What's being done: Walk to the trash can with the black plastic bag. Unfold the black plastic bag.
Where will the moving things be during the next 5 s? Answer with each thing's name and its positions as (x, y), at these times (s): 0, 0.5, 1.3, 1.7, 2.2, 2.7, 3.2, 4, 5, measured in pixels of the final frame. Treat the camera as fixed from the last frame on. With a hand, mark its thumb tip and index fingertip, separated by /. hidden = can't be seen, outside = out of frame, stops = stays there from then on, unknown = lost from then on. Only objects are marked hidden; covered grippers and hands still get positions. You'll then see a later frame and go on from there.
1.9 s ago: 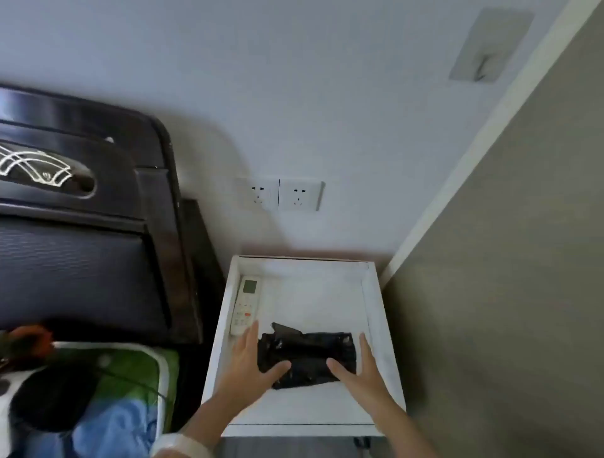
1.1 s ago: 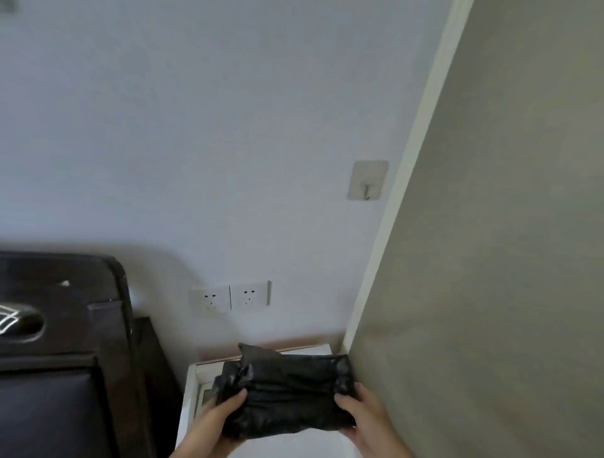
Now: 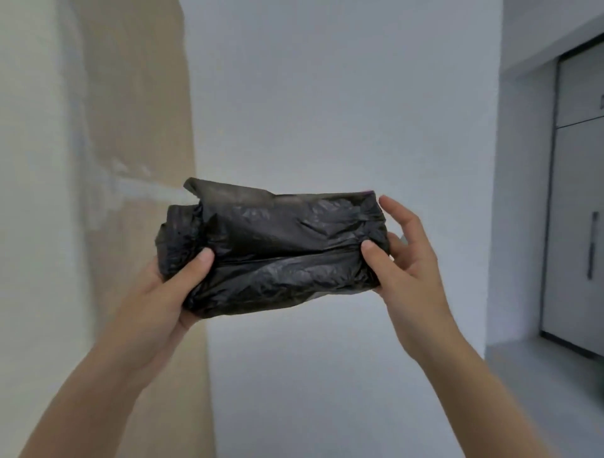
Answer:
black plastic bag: (276, 248) (590, 249) outside outside (602, 245) outside outside outside outside
left hand: (205, 257)/(225, 234) (539, 244)/(543, 236) outside (587, 253)/(587, 251) (582, 239)/(582, 239) (586, 233)/(603, 242) outside outside outside
right hand: (363, 243)/(373, 197) outside outside outside outside outside outside outside outside

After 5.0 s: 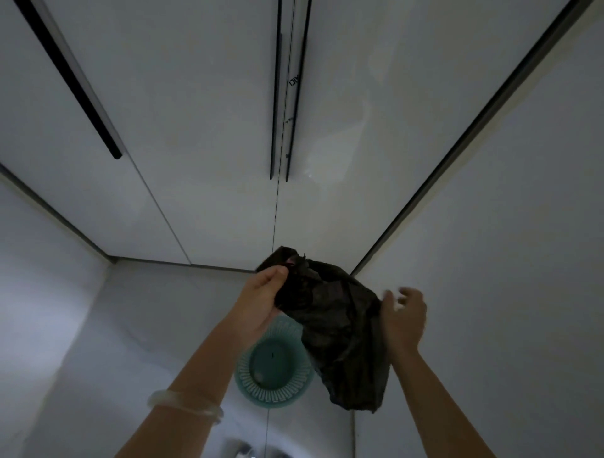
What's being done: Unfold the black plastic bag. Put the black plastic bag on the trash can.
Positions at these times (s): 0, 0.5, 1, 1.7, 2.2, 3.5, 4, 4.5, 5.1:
black plastic bag: (335, 326) (282, 346) (267, 366) (302, 306) (288, 318) (276, 372) (284, 356) (282, 344) (274, 361)
left hand: (287, 270)/(304, 272) (284, 269)/(301, 276) (306, 292)/(326, 289) (213, 284)/(217, 270) (244, 323)/(241, 307) (247, 354)/(243, 350) (243, 329)/(248, 324) (250, 310)/(244, 323) (245, 338)/(230, 350)
right hand: (388, 291)/(391, 294) (334, 336)/(333, 326) (310, 298)/(307, 296) (390, 295)/(379, 279) (340, 366)/(335, 366) (315, 355)/(311, 353) (324, 339)/(319, 338) (318, 317)/(314, 319) (308, 345)/(324, 353)

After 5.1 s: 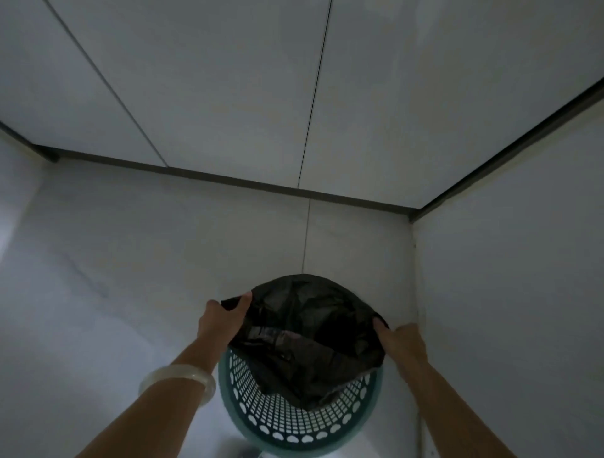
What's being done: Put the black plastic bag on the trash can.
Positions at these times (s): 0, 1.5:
black plastic bag: (304, 338) (313, 291)
left hand: (252, 294)/(226, 312) (250, 337)/(262, 338)
right hand: (370, 316)/(394, 328) (359, 351)/(355, 349)

